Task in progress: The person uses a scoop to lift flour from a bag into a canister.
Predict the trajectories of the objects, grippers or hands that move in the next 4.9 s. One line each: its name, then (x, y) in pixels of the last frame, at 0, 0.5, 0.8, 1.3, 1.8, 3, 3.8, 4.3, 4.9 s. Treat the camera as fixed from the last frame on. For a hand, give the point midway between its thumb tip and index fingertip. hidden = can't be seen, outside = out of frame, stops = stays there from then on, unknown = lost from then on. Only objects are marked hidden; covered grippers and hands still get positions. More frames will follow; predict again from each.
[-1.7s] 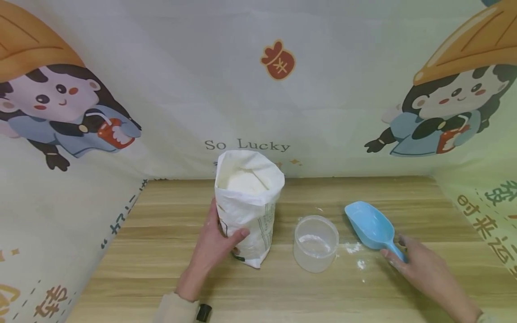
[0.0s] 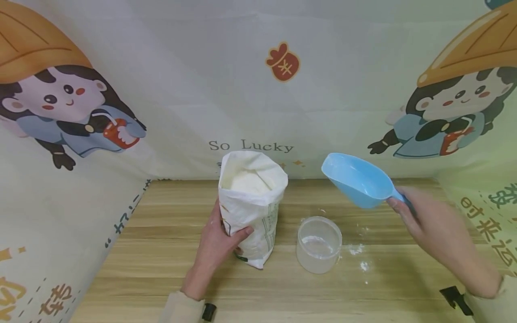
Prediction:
light blue plastic scoop: (364, 182) (332, 169) (313, 160) (281, 155) (265, 168) (257, 180) (257, 178) (261, 174) (266, 172)
right hand: (373, 196) (347, 177) (331, 168) (298, 153) (284, 157) (265, 172) (264, 177) (275, 176) (282, 173)

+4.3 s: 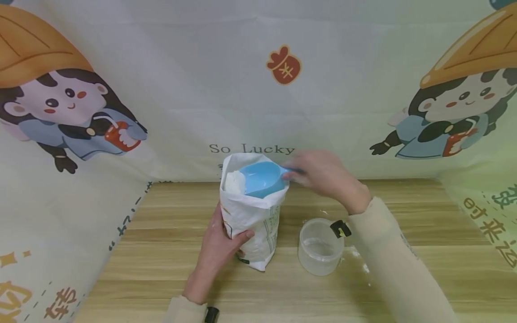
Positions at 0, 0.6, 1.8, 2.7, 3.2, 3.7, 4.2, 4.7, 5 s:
light blue plastic scoop: (263, 177) (267, 174) (273, 170) (304, 169) (328, 176) (346, 193) (354, 211) (356, 221) (357, 224)
right hand: (276, 179) (283, 175) (289, 172) (318, 173) (340, 179) (361, 194) (367, 207) (371, 215) (369, 217)

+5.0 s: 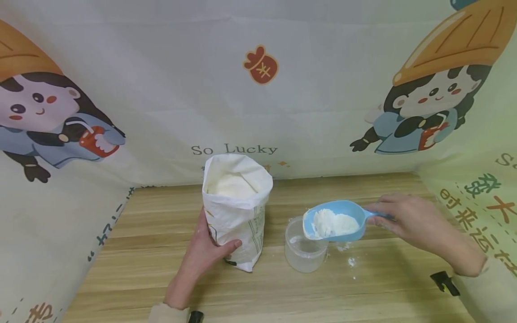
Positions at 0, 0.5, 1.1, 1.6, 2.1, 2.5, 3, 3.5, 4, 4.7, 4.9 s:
light blue plastic scoop: (340, 220) (337, 221) (333, 222) (329, 222) (325, 222) (321, 222) (320, 223) (327, 220) (333, 218) (330, 205) (327, 195)
right hand: (351, 212) (346, 212) (339, 211) (334, 211) (335, 206) (331, 208) (332, 207) (336, 210) (344, 209) (344, 209) (340, 202)

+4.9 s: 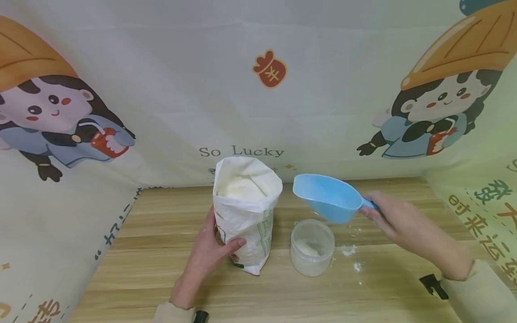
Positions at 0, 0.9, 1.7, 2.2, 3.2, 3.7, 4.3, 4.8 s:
light blue plastic scoop: (334, 198) (300, 172) (271, 178) (265, 187) (259, 189) (254, 189) stops
right hand: (347, 206) (321, 178) (289, 176) (278, 183) (272, 182) (263, 185) stops

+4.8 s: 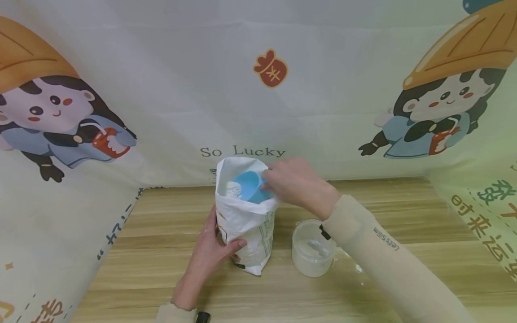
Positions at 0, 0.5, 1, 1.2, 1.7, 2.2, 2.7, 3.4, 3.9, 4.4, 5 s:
light blue plastic scoop: (253, 186) (255, 184) (256, 182) (257, 182) (258, 180) (259, 178) (263, 175) (288, 169) (320, 182) (335, 201) (345, 213)
right hand: (260, 186) (266, 186) (268, 186) (270, 186) (273, 186) (275, 183) (280, 180) (304, 177) (334, 189) (347, 203) (357, 212)

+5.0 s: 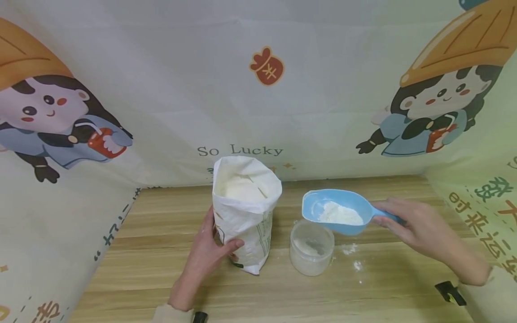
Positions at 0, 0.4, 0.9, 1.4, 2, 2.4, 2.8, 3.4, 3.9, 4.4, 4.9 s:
light blue plastic scoop: (343, 212) (349, 217) (351, 224) (350, 226) (346, 226) (344, 226) (342, 227) (338, 227) (338, 226) (335, 227) (332, 229)
right hand: (355, 210) (362, 215) (363, 219) (362, 222) (357, 220) (353, 221) (352, 220) (346, 220) (341, 219) (336, 217) (341, 211)

